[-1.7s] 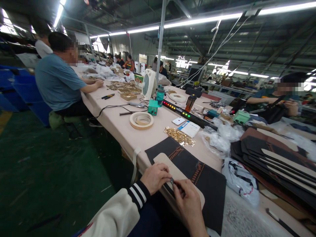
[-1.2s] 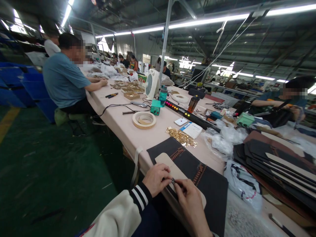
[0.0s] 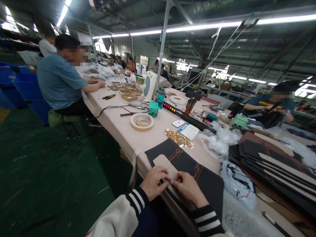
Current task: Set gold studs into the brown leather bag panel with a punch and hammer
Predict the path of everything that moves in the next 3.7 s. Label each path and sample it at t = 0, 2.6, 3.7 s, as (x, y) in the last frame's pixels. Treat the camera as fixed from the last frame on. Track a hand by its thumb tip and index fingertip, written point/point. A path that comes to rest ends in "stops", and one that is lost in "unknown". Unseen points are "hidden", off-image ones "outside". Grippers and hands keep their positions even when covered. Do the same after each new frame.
tape-wrapped punch tool: hidden (220, 192) (173, 177)
left hand: (167, 184)/(171, 182) (176, 202)/(171, 176) (176, 202)/(170, 176)
right hand: (174, 183)/(175, 185) (233, 195)/(230, 187) (181, 166)/(180, 180)

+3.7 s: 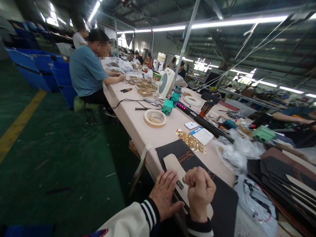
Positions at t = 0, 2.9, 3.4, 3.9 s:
long strip of masking tape: (141, 164) (146, 159) (151, 182) outside
left hand: (184, 205)/(180, 177) (145, 145)/(145, 147) (151, 173)/(145, 179) (152, 223)/(147, 226)

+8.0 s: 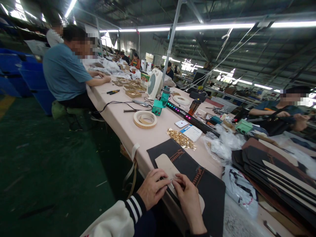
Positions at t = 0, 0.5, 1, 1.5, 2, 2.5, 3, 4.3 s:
brown leather bag panel: (188, 180) (188, 180) (188, 180) (186, 184) (180, 177) (183, 187) (184, 198) (172, 197)
left hand: (166, 186)/(172, 183) (165, 187)/(173, 183) (167, 194)/(174, 184) (160, 192)/(171, 178) (152, 162)/(148, 142) (146, 153)/(146, 141) (148, 156)/(147, 146) (176, 170)/(176, 172)
right hand: (175, 181)/(175, 176) (177, 181)/(178, 176) (176, 191)/(179, 181) (181, 208)/(183, 185) (204, 205)/(197, 192) (235, 212)/(224, 204) (216, 205)/(210, 194) (184, 182)/(184, 178)

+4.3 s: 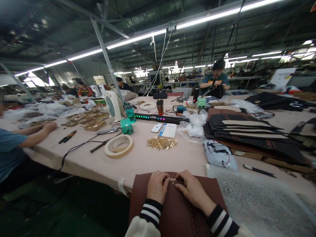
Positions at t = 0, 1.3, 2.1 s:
left hand: (167, 178)/(169, 180) (168, 177)/(169, 179) (161, 171)/(164, 170)

